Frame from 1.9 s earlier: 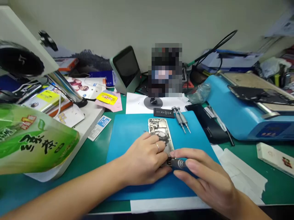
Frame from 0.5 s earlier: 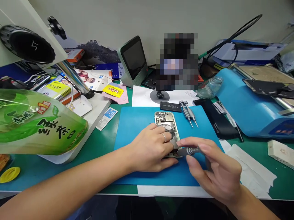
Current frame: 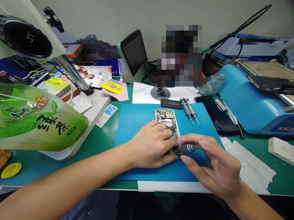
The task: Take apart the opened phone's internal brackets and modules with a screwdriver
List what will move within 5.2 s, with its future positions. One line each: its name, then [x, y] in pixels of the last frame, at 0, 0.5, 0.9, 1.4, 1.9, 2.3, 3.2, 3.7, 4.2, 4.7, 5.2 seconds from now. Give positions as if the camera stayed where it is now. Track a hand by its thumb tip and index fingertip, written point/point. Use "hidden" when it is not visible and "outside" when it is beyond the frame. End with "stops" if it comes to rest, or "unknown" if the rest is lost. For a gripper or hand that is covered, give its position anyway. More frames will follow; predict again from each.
dark gray precision screwdriver: [189, 148] [195, 148] [199, 141] [201, 148] [189, 153] [189, 152] [191, 151] [193, 149] [194, 146] [228, 130] [224, 129]
small black speaker module: hidden hidden [176, 150] [176, 150] [176, 150] [176, 150] [172, 149] [173, 149] [173, 148] [200, 134] [203, 138]
left hand: [179, 154]/[167, 147] [178, 154]/[167, 146] [178, 155]/[166, 147] [159, 134]/[162, 134] [158, 131]/[161, 134] [159, 133]/[161, 136] [161, 134]/[162, 136] [162, 135]/[163, 137] [164, 134]/[165, 138] [155, 118]/[158, 122] [148, 106]/[149, 112]
right hand: [187, 153]/[200, 141] [186, 149]/[205, 137] [190, 143]/[206, 124] [184, 149]/[181, 136] [177, 152]/[171, 147] [176, 151]/[173, 149] [179, 148]/[172, 149] [180, 146]/[172, 147] [178, 145]/[173, 145] [204, 130]/[202, 128] [206, 133]/[208, 131]

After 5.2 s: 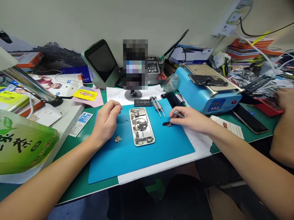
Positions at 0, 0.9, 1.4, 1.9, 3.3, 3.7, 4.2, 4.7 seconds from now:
dark gray precision screwdriver: [178, 114] [164, 95] [161, 93] [146, 112] [158, 93] [159, 116] [151, 122] [153, 122]
light gray precision screwdriver: [155, 106] [155, 106] [155, 106] [155, 106] [124, 106] hidden hidden hidden
light gray precision screwdriver: [159, 106] [159, 106] [159, 106] [159, 106] [159, 105] [153, 104] stops
left hand: [118, 106]/[121, 111] [122, 106]/[123, 113] [124, 107]/[126, 114] [143, 129]/[144, 124] [121, 109]/[122, 107] [135, 131]/[134, 104] [139, 150]/[135, 99] [139, 151]/[138, 101]
right hand: [168, 120]/[170, 119] [165, 96]/[159, 95] [157, 98]/[154, 85] [144, 113]/[150, 102] [156, 99]/[159, 101] [153, 124]/[161, 104] [148, 130]/[152, 112] [150, 129]/[153, 111]

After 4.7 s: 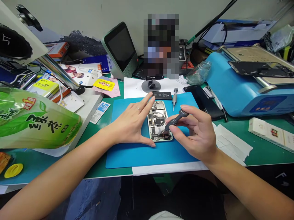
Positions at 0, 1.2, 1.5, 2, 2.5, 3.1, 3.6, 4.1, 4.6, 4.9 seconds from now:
dark gray precision screwdriver: [175, 120] [168, 125] [166, 126] stops
right hand: [170, 127]/[179, 107] [165, 132]/[170, 114] [163, 134]/[167, 118] [161, 131]/[164, 119] [163, 131]/[164, 119] [164, 132]/[165, 115] [164, 132]/[165, 114] [162, 134]/[165, 114] [160, 136]/[166, 119] [163, 133]/[167, 118]

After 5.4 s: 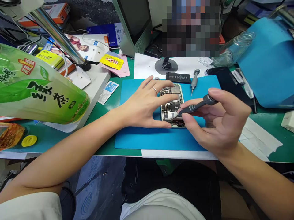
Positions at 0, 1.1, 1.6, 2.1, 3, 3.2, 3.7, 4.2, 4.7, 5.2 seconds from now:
dark gray precision screwdriver: [194, 107] [231, 104] [227, 109] [222, 117] [206, 89] [197, 93] [179, 105] [177, 107] [173, 112] [172, 110]
left hand: [171, 128]/[178, 99] [170, 100]/[170, 103] [173, 124]/[169, 123] [177, 118]/[176, 113] [183, 109]/[178, 108] [179, 107]/[175, 109] [163, 95]/[165, 92] [162, 101]/[158, 101] [162, 103]/[158, 102] [164, 102]/[158, 102]
right hand: [179, 118]/[212, 91] [211, 105]/[233, 83] [208, 108]/[209, 95] [216, 116]/[218, 98] [186, 102]/[246, 68] [181, 104]/[217, 69] [173, 115]/[189, 89] [173, 117]/[186, 93] [169, 122]/[180, 104] [169, 119]/[177, 100]

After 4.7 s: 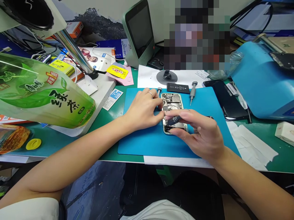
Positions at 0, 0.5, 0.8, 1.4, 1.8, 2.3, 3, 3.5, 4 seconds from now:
dark gray precision screwdriver: [175, 120] [173, 119] [175, 116] [173, 118] [172, 118] [173, 117] [173, 116] [180, 112] [182, 112]
right hand: [171, 129]/[181, 114] [170, 127]/[178, 111] [175, 123]/[182, 107] [175, 125]/[179, 110] [174, 126]/[179, 111] [173, 125]/[179, 108] [173, 126]/[178, 106] [173, 121]/[187, 101] [174, 121]/[189, 102]

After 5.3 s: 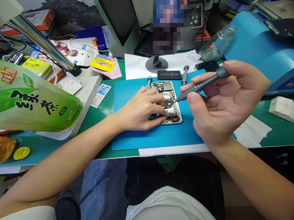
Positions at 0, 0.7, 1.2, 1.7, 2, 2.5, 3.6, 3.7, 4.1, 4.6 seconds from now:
dark gray precision screwdriver: [200, 86] hidden hidden hidden [214, 80] [200, 90] [201, 87] [202, 87] [207, 91] [203, 88]
left hand: [167, 118]/[164, 117] [161, 99]/[158, 105] [161, 97]/[157, 103] [153, 88]/[153, 95] [147, 86]/[147, 88] [144, 84]/[146, 87] [151, 91]/[145, 94] [151, 91]/[145, 93] [167, 102]/[165, 97] [204, 130]/[200, 109]

